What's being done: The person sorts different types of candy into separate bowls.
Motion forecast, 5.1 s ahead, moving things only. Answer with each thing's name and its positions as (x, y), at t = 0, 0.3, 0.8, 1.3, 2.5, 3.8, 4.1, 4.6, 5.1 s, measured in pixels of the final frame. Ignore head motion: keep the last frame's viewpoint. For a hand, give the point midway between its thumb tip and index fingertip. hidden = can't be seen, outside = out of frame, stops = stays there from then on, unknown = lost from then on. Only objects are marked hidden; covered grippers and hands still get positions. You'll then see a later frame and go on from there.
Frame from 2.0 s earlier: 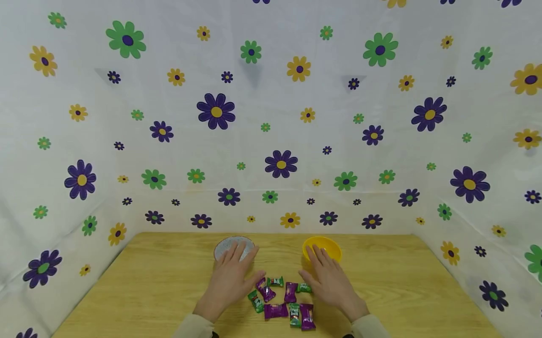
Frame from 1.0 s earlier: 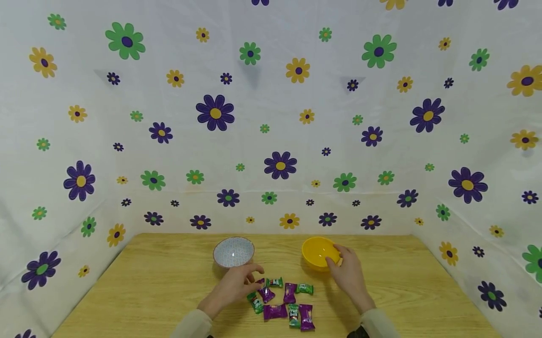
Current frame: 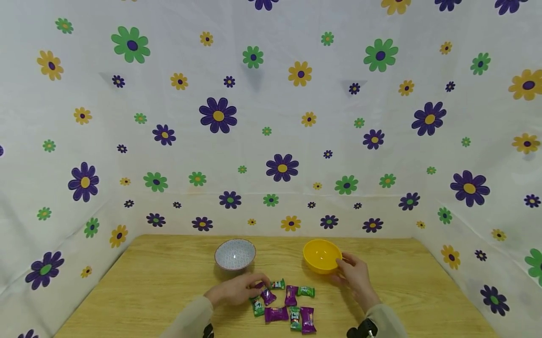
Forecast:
purple wrapped candy: (267, 294) (266, 295) (267, 295) (267, 293) (267, 284) (296, 258) (304, 256) (318, 263) (318, 263)
left hand: (258, 281) (257, 283) (258, 286) (259, 285) (260, 278) (286, 253) (293, 251) (299, 248) (292, 248)

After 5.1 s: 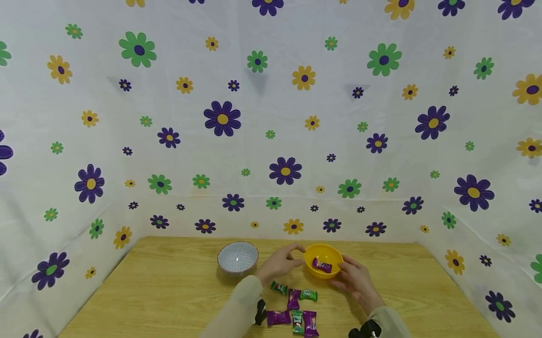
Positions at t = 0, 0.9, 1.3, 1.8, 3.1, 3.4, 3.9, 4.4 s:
purple wrapped candy: (279, 318) (279, 318) (279, 318) (281, 318) (280, 314) (280, 312) (280, 303) (285, 285)
left hand: (294, 251) (274, 281) (269, 301) (269, 305) (269, 302) (269, 301) (269, 293) (276, 277)

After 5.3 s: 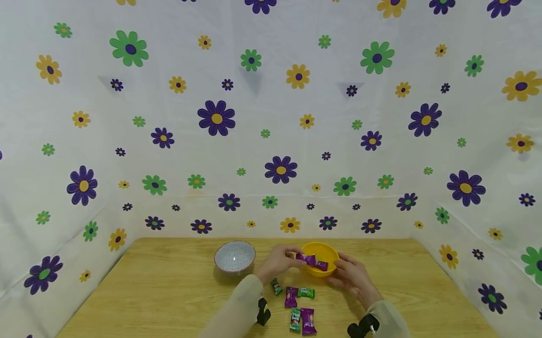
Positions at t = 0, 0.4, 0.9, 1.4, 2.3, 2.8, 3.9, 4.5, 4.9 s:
purple wrapped candy: (291, 298) (291, 298) (291, 298) (291, 298) (291, 298) (293, 298) (296, 285) (304, 260) (311, 258)
left hand: (296, 254) (303, 254) (293, 257) (286, 269) (282, 287) (282, 288) (285, 278) (294, 255) (302, 254)

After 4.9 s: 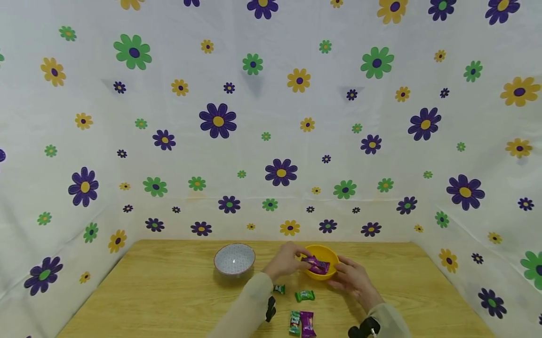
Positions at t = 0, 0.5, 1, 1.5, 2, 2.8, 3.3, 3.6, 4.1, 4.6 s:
left hand: (302, 256) (301, 259) (298, 263) (296, 289) (298, 305) (298, 309) (297, 305) stops

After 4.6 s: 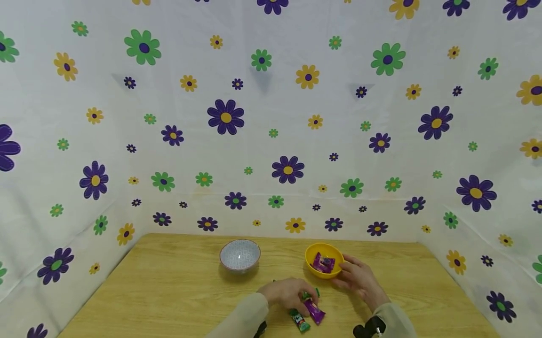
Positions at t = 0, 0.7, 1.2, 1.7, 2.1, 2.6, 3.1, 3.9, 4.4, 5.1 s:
purple wrapped candy: (314, 312) (317, 303) (318, 284) (316, 263) (316, 252) (316, 259) stops
left hand: (302, 300) (304, 293) (305, 277) (306, 258) (304, 250) (301, 246) (297, 244) (273, 248) (252, 248) (225, 239)
right hand: (329, 254) (329, 253) (329, 253) (329, 254) (329, 254) (329, 254) (329, 254) (334, 252) (332, 251) (305, 269)

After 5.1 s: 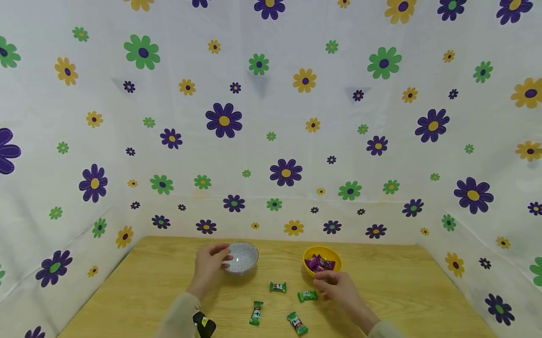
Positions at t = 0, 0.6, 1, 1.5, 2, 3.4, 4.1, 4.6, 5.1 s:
green wrapped candy: (297, 324) (297, 324) (295, 322) (296, 325) (298, 322) (277, 305) (265, 274) (256, 258) (249, 266)
right hand: (304, 272) (288, 303) (284, 312) (288, 312) (290, 312) (276, 296) (263, 268) (255, 254) (251, 252)

